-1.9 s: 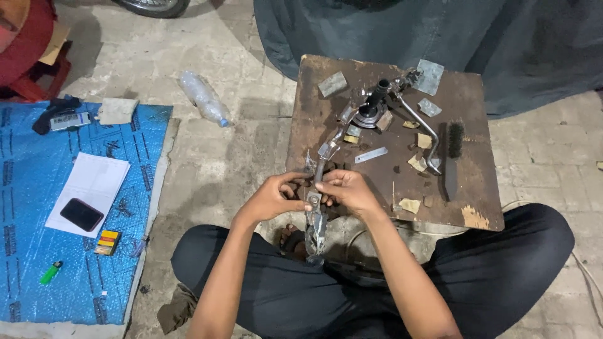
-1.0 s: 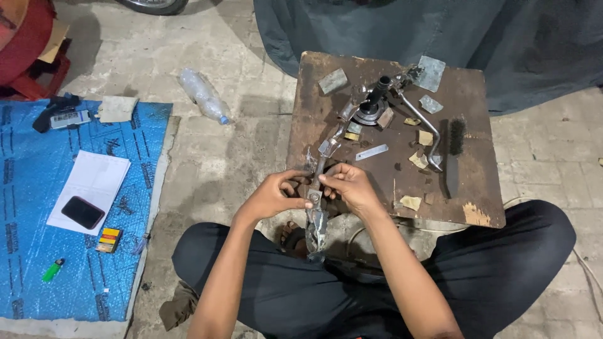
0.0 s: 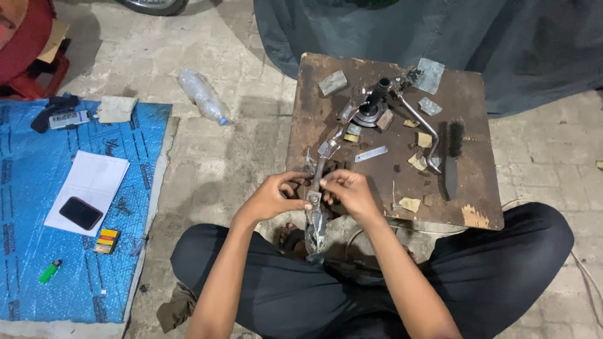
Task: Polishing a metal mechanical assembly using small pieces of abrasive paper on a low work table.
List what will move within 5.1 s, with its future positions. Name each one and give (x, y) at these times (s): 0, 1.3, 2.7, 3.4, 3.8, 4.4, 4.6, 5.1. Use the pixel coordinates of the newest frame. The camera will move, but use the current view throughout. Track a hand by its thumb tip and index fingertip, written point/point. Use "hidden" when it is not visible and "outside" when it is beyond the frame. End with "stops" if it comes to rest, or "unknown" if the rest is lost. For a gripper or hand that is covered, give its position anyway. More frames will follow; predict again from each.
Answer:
left hand: (311, 207)/(307, 178) (311, 207)/(308, 179) (308, 205)/(304, 180) (309, 205)/(305, 179) (308, 206)/(305, 179) (301, 208)/(304, 179) (297, 206)/(300, 179) (290, 205)/(293, 178)
right hand: (322, 184)/(323, 183) (326, 184)/(319, 186) (328, 191)/(317, 182) (329, 192)/(313, 184) (334, 189)/(319, 179) (330, 196)/(316, 182) stops

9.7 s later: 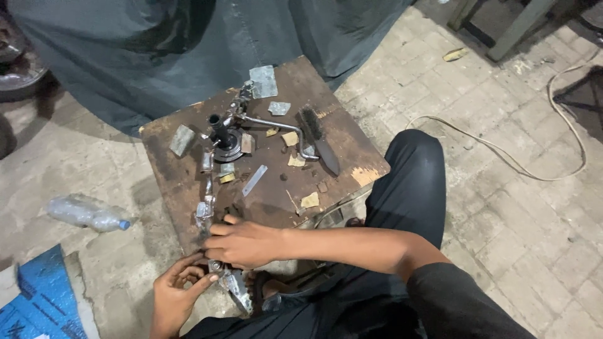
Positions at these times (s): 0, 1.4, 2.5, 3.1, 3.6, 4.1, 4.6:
left hand: (213, 278)/(206, 258) (216, 280)/(209, 257) (217, 279)/(206, 253) (206, 283)/(196, 259) (204, 283)/(193, 255) (208, 280)/(196, 255) (213, 280)/(204, 253)
right hand: (231, 258)/(218, 253) (222, 256)/(218, 253) (211, 244)/(212, 241) (211, 247)/(204, 248) (215, 244)/(206, 247) (217, 242)/(211, 240) (214, 244)/(210, 246)

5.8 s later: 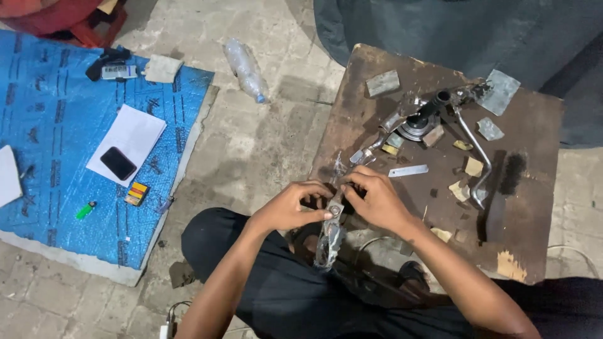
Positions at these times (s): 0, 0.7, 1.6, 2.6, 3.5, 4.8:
small dark piece of abrasive paper: (342, 186) (336, 183) (331, 184) (334, 175) stops
left hand: (331, 215)/(333, 199) (325, 199)/(329, 185) (322, 208)/(325, 188) (320, 202)/(327, 177) (323, 196)/(329, 169) (327, 197)/(328, 169)
right hand: (346, 190)/(342, 188) (342, 185)/(337, 183) (337, 186)/(333, 187) (339, 176)/(335, 177) (339, 179)/(333, 180) (341, 181)/(337, 182)

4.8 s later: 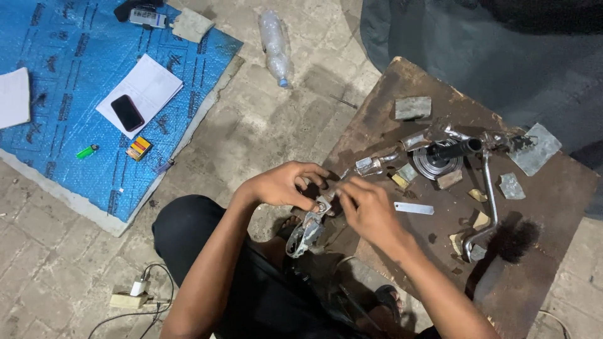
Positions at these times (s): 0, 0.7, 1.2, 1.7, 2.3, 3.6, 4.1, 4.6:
small dark piece of abrasive paper: (336, 188) (343, 183) (339, 189) (344, 191) hidden (349, 198) (343, 192) (340, 192)
left hand: (319, 209)/(329, 178) (319, 208)/(329, 177) (323, 207)/(331, 181) (329, 211)/(328, 187) (330, 224)/(328, 199) (323, 221)/(327, 201) (322, 224)/(323, 203) (322, 223)/(322, 201)
right hand: (339, 195)/(334, 194) (348, 189)/(341, 187) (346, 192)/(340, 192) (346, 195)/(341, 194) (349, 201)/(342, 203) (350, 203)/(350, 196) (343, 198)/(356, 186) (341, 194)/(349, 184)

